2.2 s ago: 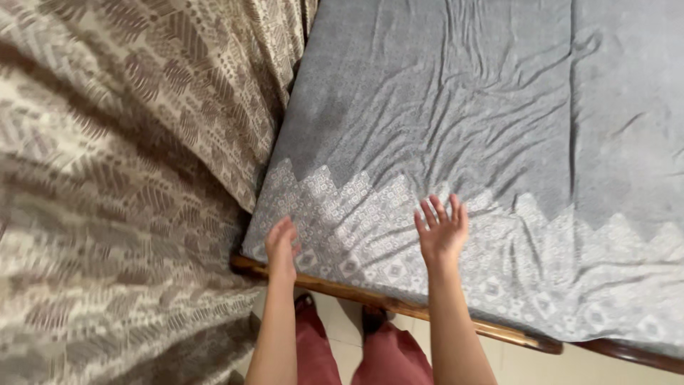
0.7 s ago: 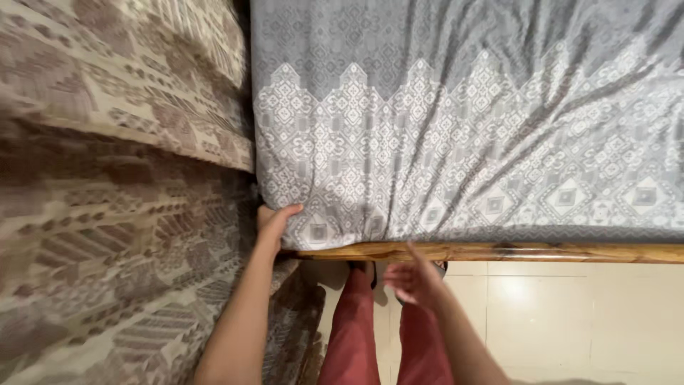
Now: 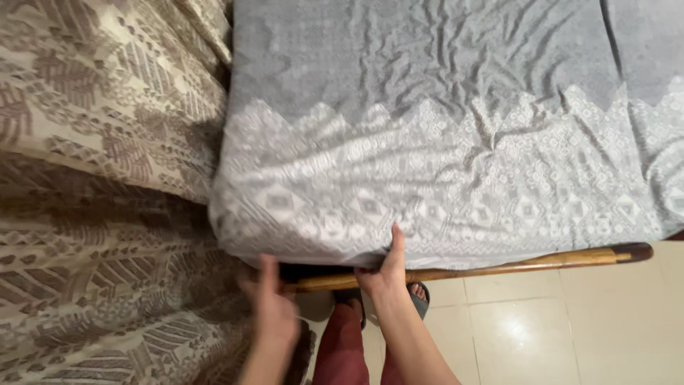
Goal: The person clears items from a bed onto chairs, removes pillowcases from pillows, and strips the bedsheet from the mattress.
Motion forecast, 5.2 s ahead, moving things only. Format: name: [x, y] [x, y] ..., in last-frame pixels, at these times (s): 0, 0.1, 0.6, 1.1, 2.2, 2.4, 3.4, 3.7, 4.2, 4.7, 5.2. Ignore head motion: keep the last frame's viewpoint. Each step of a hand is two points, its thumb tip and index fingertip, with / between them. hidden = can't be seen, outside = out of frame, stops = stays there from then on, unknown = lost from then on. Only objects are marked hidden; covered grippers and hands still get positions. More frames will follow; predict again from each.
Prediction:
grey patterned bedsheet: [438, 134] [437, 132] [419, 141] [434, 116] [493, 42] [493, 42] [493, 42] [493, 42] [493, 42] [493, 42] outside
left hand: [271, 259]/[259, 253] [337, 257]/[327, 243] [288, 238]/[284, 237] [266, 213]/[260, 216] [396, 266]/[392, 268] [499, 264]/[498, 266] outside outside outside outside outside
right hand: [398, 221]/[375, 223] [399, 219]/[372, 221] [534, 238]/[502, 244] [520, 206]/[505, 195] [632, 280]/[626, 288] outside outside outside outside outside outside

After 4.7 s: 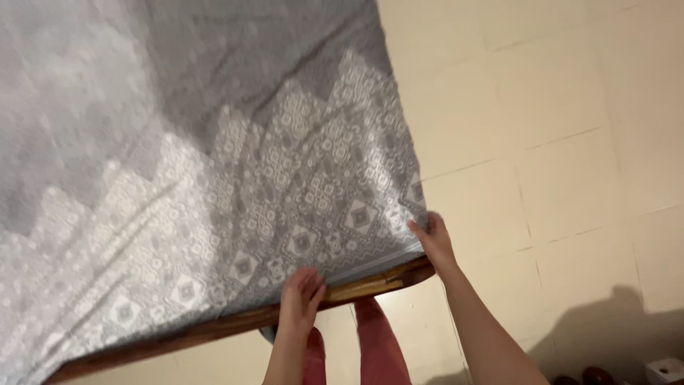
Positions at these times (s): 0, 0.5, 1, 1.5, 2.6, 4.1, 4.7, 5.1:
grey patterned bedsheet: [198, 155] [203, 167] [204, 172] [196, 197] [176, 204] [48, 147] outside outside
left hand: [303, 271]/[307, 267] [309, 247]/[316, 244] [328, 273]/[348, 288] [237, 284]/[259, 275] [213, 286]/[238, 275] [196, 289]/[200, 274] [150, 301]/[166, 279] [193, 270]/[196, 255]
right hand: [412, 224]/[430, 215] [383, 233]/[399, 230] [373, 224]/[379, 209] [359, 237]/[365, 217] [328, 259]/[348, 235] [286, 256]/[298, 262] [200, 272]/[206, 250] [222, 265]/[219, 237]

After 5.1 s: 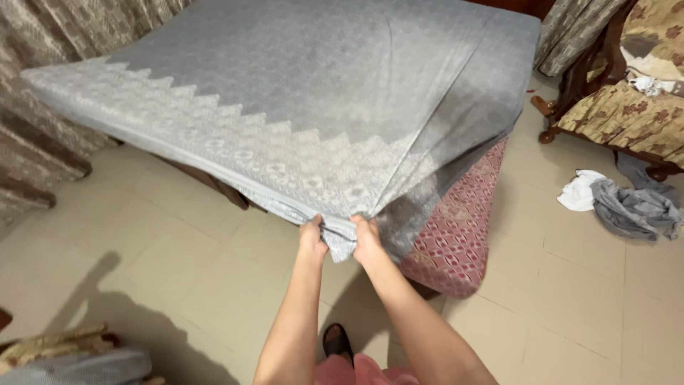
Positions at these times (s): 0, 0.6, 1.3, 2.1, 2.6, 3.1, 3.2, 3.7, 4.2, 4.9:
grey patterned bedsheet: [315, 107] [322, 113] [336, 115] [370, 149] [372, 137] [430, 111] [442, 107] [473, 114] [474, 127] [578, 101]
left hand: [323, 216]/[327, 213] [330, 200]/[322, 191] [329, 208]/[323, 205] [491, 236]/[483, 216] [432, 198]/[444, 216] [537, 156]/[546, 168] [564, 153]/[576, 163] [573, 153]/[570, 155] outside [648, 131]/[657, 116]
right hand: [352, 217]/[357, 209] [363, 202]/[367, 189] [387, 224]/[389, 216] [494, 213]/[471, 228] [519, 203]/[510, 201] [615, 192]/[602, 191] [648, 195]/[634, 193] [670, 212]/[664, 213] outside outside

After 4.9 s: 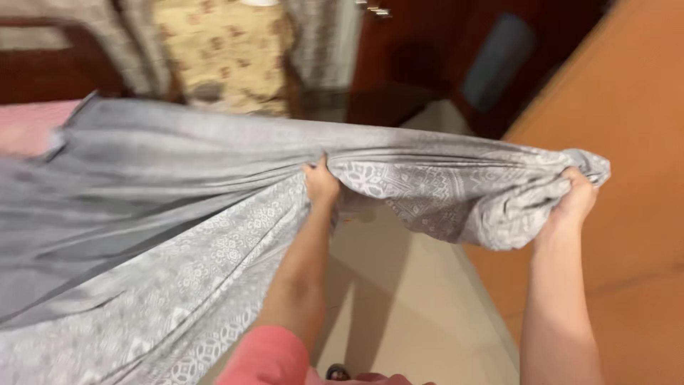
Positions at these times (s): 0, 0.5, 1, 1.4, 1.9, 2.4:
grey patterned bedsheet: [246, 198] [364, 197] [420, 199] [406, 161] [465, 127] [451, 103]
left hand: [326, 171]/[323, 154] [560, 143]/[602, 134] [419, 203]/[383, 163] [474, 74]/[458, 68] [462, 48]/[493, 54] [411, 35]/[437, 32]
right hand: [560, 176]/[565, 164] [452, 169]/[457, 164] [458, 127]/[454, 124] [494, 106]/[488, 105] [502, 98]/[496, 99] [457, 82]/[448, 84]

